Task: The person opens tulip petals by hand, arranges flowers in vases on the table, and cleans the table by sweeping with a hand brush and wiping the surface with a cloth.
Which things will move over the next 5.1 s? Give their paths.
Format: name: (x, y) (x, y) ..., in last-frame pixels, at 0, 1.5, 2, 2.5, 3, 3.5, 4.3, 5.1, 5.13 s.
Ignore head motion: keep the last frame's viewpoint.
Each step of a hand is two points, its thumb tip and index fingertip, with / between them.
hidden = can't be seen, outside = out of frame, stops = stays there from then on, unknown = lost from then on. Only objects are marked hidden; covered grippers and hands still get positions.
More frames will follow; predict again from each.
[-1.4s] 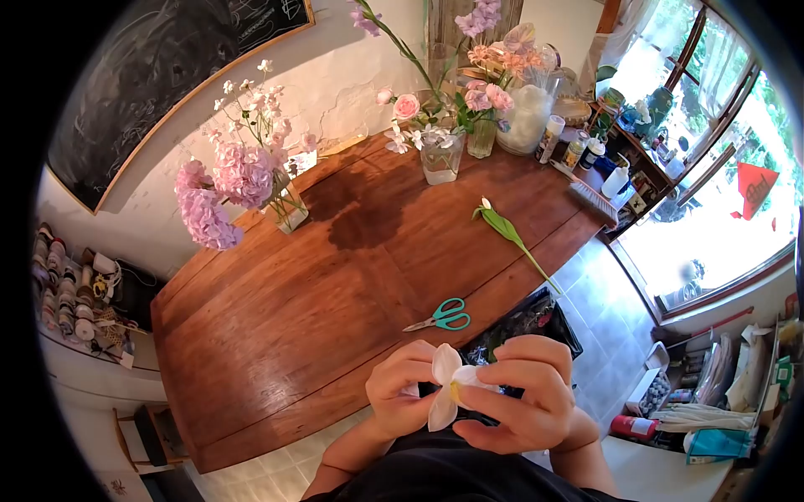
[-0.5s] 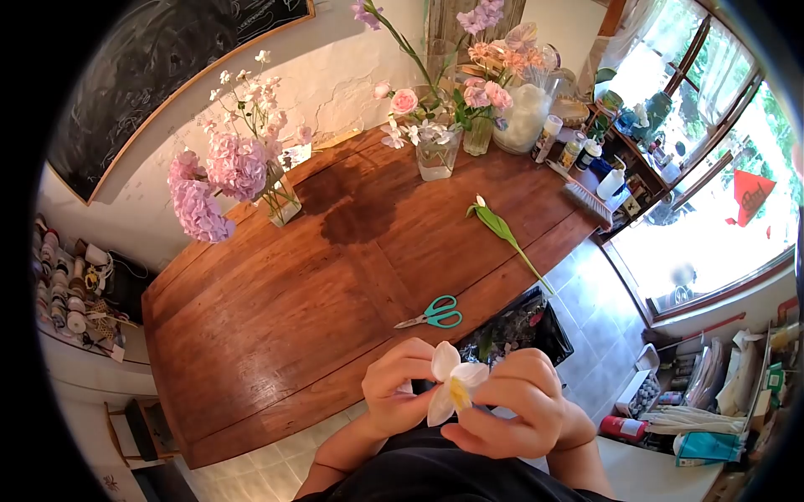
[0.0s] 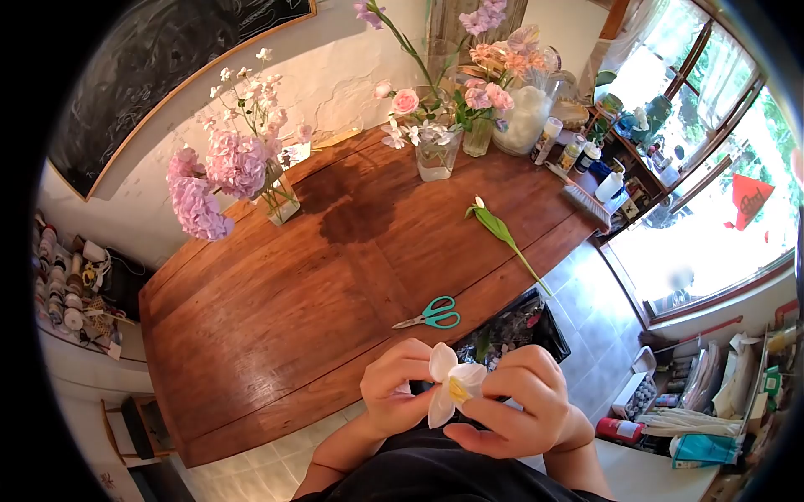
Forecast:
white tulip with yellow center: (454, 387) (458, 379) (451, 380) (451, 383) (447, 382) (432, 386) (373, 397) outside outside
left hand: (452, 386)/(441, 371) (456, 391)/(448, 373) (450, 387)/(437, 373) (449, 391)/(441, 375) (445, 390)/(437, 372) (439, 392)/(423, 374) (371, 397)/(368, 381) (289, 318)/(282, 305) (293, 313)/(288, 302)
right hand: (453, 421)/(469, 410) (469, 405)/(468, 402) (465, 404)/(470, 402) (462, 410)/(469, 409) (471, 411)/(470, 408) (476, 415)/(470, 420) (402, 383)/(412, 364) outside outside

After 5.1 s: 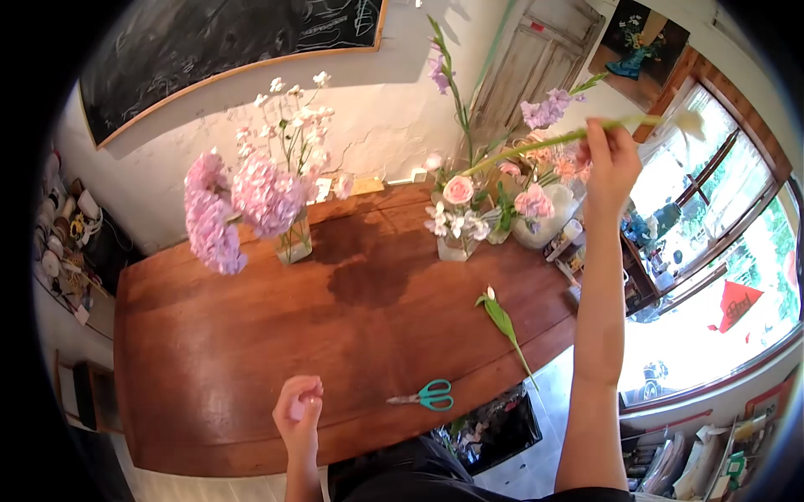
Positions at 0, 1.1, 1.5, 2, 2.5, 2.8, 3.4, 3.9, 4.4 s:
white tulip with yellow center: (590, 131) (550, 124) (615, 289) (601, 311) (594, 331) (593, 340) (585, 317) (583, 323) (579, 315)
pink rose sprig with bud: (457, 190) (457, 190) (457, 190) (457, 190) (448, 194) (445, 197) (438, 241) (460, 235) (451, 154)
square glass vase: (456, 242) (450, 235) (447, 242) (447, 232) (449, 227) (450, 228) (431, 228) (442, 225) (442, 225)
long white blossom sprig: (437, 220) (437, 220) (437, 220) (437, 220) (440, 227) (440, 228) (461, 275) (479, 252) (479, 252)
short white blossom sprig: (470, 226) (470, 226) (470, 226) (470, 226) (472, 228) (472, 229) (480, 237) (507, 213) (507, 213)
left hand: (322, 399)/(316, 386) (441, 221)/(442, 208) (441, 239)/(438, 231) (447, 239)/(444, 238) (430, 220)/(430, 219) (431, 219)/(429, 216) (418, 233)/(409, 217) (438, 246)/(447, 240) (436, 198)/(442, 195)
right hand: (584, 128)/(579, 128) (530, 128)/(533, 125) (638, 292)/(640, 291) (597, 309)/(602, 307) (591, 331)/(596, 328) (588, 339)/(593, 336) (582, 314)/(583, 313) (582, 321)/(583, 320) (579, 312)/(580, 312)

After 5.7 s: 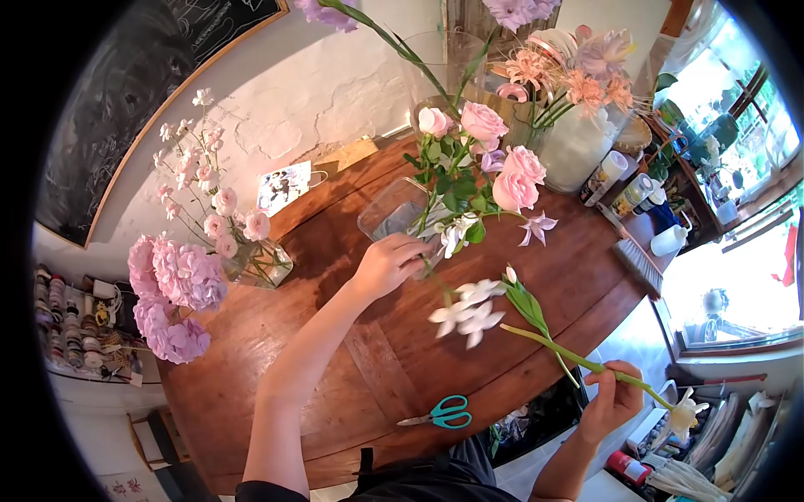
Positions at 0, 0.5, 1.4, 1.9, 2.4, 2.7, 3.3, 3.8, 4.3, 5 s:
white tulip with yellow center: (605, 370) (608, 381) (613, 368) (523, 275) (430, 249) (418, 260) (416, 266) stops
white tulip bud: (530, 310) (530, 310) (530, 310) (530, 310) (530, 310) (530, 310) (534, 311) (555, 396) (515, 495) (554, 467)
long white blossom sprig: (465, 312) (471, 289) (404, 327) (404, 327) (306, 251) (392, 333) stops
short white blossom sprig: (456, 231) (456, 231) (413, 270) (415, 274) (423, 279) stops
left hand: (420, 262)/(428, 247) (422, 236)/(428, 222) (399, 258)/(414, 247) (405, 267)/(416, 247) (378, 261)/(386, 245) (379, 259)/(393, 243) (388, 354)/(390, 346) (485, 469)/(494, 460) outside outside
right hand: (606, 371)/(612, 363) (608, 382)/(615, 374) (616, 368)/(622, 361) (483, 259)/(489, 249) (415, 259)/(419, 247) (415, 263)/(417, 244) (554, 349)/(557, 345) (505, 458)/(505, 455) outside outside

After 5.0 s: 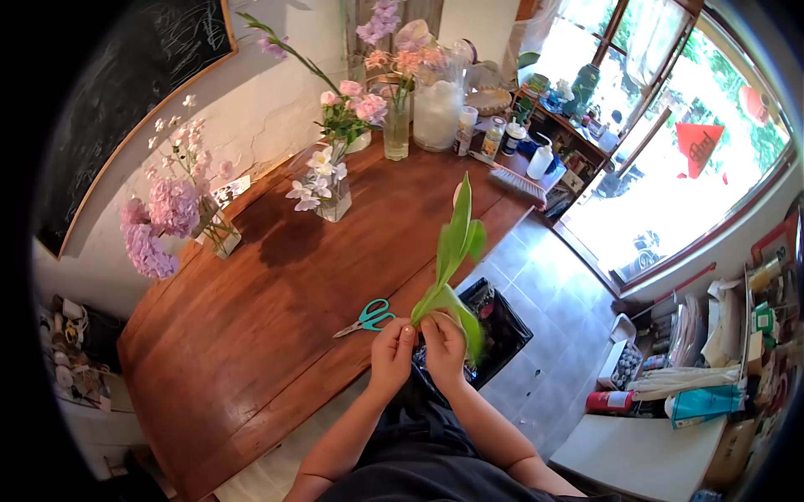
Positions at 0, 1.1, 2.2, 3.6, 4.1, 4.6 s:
white tulip bud: (446, 266) (494, 292) (468, 303) (449, 310) (460, 321) (453, 331)
left hand: (413, 330)/(417, 329) (443, 333)/(453, 337) (433, 333)/(441, 338) (430, 328)/(435, 325) (437, 338)/(444, 340) (424, 345)/(424, 325)
right hand: (424, 322)/(421, 312) (470, 327)/(479, 312) (462, 311)/(446, 312) (437, 311)/(424, 309) (447, 303)/(434, 303) (426, 340)/(429, 327)

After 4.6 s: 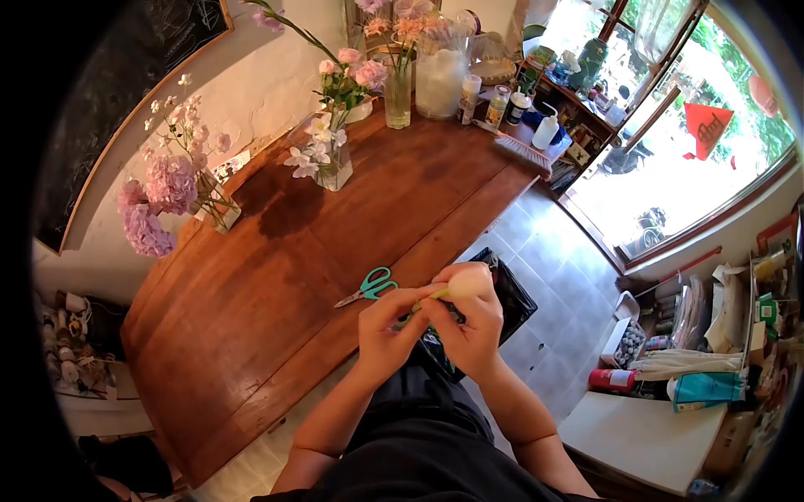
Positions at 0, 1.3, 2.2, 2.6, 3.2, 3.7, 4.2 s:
white tulip bud: (455, 290) (344, 352) (388, 326) (378, 342) (398, 355) (397, 355) (361, 347)
left hand: (425, 310)/(425, 289) (353, 358)/(343, 339) (390, 354)/(387, 332) (382, 365)/(383, 346) (394, 373)/(391, 353) (390, 365)/(389, 351) (354, 357)/(381, 349)
right hand: (426, 303)/(430, 289) (346, 373)/(346, 348) (393, 353)/(399, 347) (393, 367)/(385, 365) (408, 386)/(394, 415) (407, 393)/(383, 417) (365, 381)/(355, 332)

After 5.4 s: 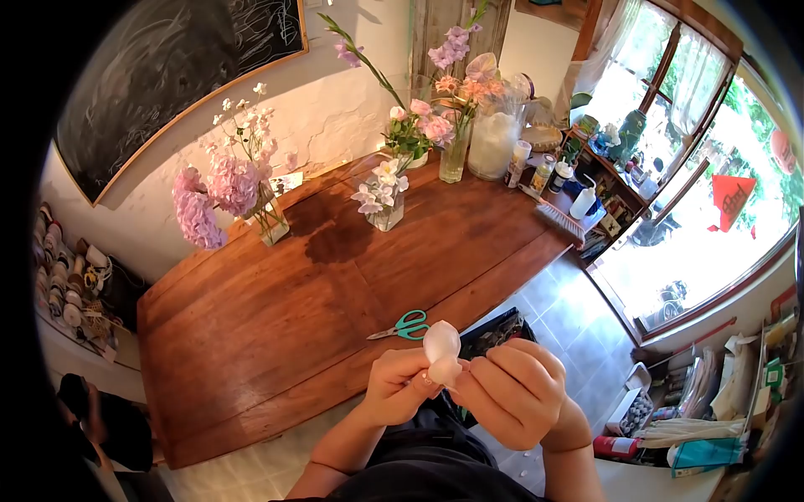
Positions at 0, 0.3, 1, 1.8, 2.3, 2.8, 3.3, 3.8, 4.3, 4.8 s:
white tulip bud: (442, 361) (444, 370) (439, 371) (454, 369) (446, 369) (446, 363) (449, 357) (446, 363) (449, 364) (459, 368)
left hand: (433, 378)/(461, 362) (434, 381)/(461, 368) (425, 381)/(436, 375) (443, 376)/(448, 364) (435, 371)/(437, 359) (437, 371)/(440, 360) (438, 370)/(444, 360) (439, 370)/(438, 362) (440, 380)/(443, 359) (448, 373)/(449, 355)
right hand: (465, 377)/(469, 376) (473, 378)/(473, 381) (470, 390)/(473, 396) (453, 385)/(481, 350) (455, 378)/(475, 363) (453, 383)/(464, 378) (465, 373)/(471, 366) (459, 385)/(463, 392) (479, 395)/(511, 374) (474, 364)/(484, 346)

